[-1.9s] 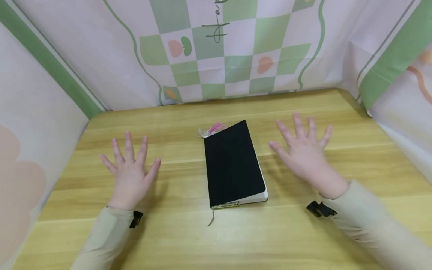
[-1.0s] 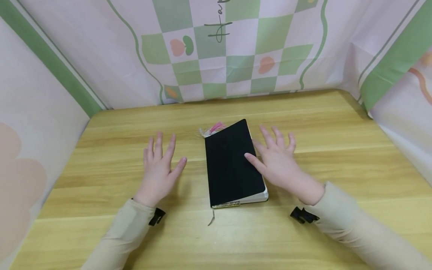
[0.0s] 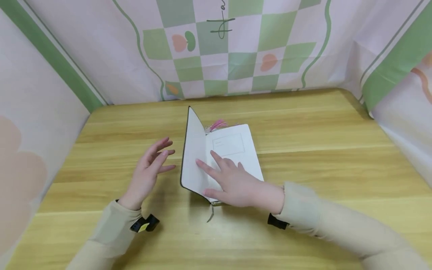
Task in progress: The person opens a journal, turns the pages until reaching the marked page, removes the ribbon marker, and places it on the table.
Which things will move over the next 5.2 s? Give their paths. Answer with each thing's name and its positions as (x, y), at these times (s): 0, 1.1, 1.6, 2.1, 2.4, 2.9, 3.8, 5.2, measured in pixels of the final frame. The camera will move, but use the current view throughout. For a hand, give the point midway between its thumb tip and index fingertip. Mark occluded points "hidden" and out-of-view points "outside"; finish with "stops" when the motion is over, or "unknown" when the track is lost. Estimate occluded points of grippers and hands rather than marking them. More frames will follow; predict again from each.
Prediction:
black hardcover journal: (221, 161) (208, 167) stops
left hand: (178, 144) (168, 163) (169, 163) (169, 162) stops
right hand: (209, 176) (201, 193) (230, 173) (238, 152) (238, 146) (241, 146) (243, 147) (255, 143)

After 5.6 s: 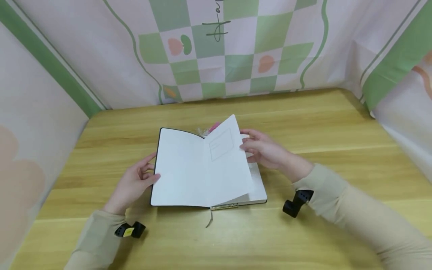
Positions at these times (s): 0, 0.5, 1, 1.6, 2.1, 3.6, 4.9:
right hand: (247, 140) (213, 151) (198, 172) (196, 179) (219, 166) (238, 150) (247, 135)

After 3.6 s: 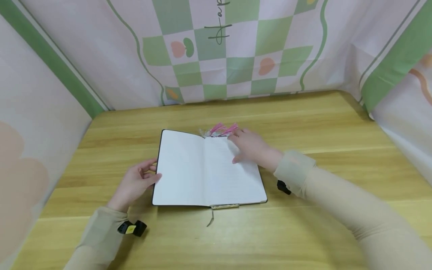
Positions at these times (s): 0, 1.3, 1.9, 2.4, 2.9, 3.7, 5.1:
right hand: (239, 150) (248, 135) (248, 144) (245, 145) (234, 136) (193, 181) (237, 148)

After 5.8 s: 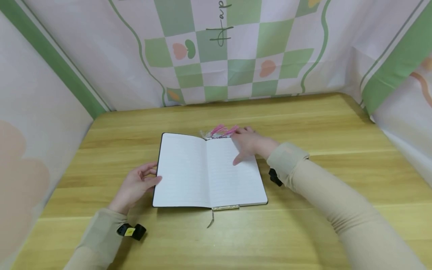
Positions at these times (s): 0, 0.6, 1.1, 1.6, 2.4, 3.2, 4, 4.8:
right hand: (240, 149) (242, 154) (246, 155) (239, 144) (201, 177) (195, 184) (234, 160) (246, 149)

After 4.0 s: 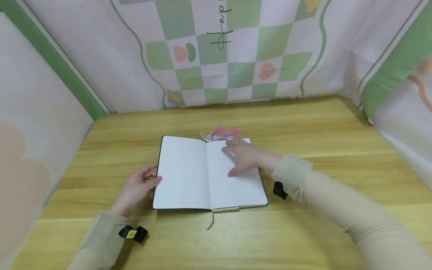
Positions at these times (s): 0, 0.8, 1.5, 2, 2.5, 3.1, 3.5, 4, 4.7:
right hand: (234, 162) (246, 151) (249, 154) (254, 154) (251, 147) (225, 140) (208, 155) (199, 184) (201, 191)

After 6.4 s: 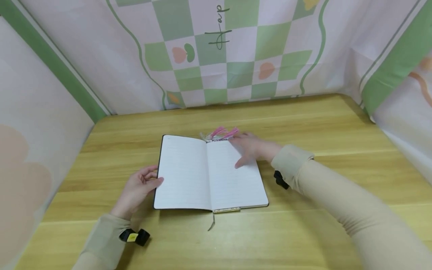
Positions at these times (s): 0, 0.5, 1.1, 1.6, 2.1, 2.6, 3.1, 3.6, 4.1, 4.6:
right hand: (241, 152) (243, 150) (242, 157) (241, 159) (234, 148) (208, 173) (202, 184) (200, 185) (211, 177) (231, 160)

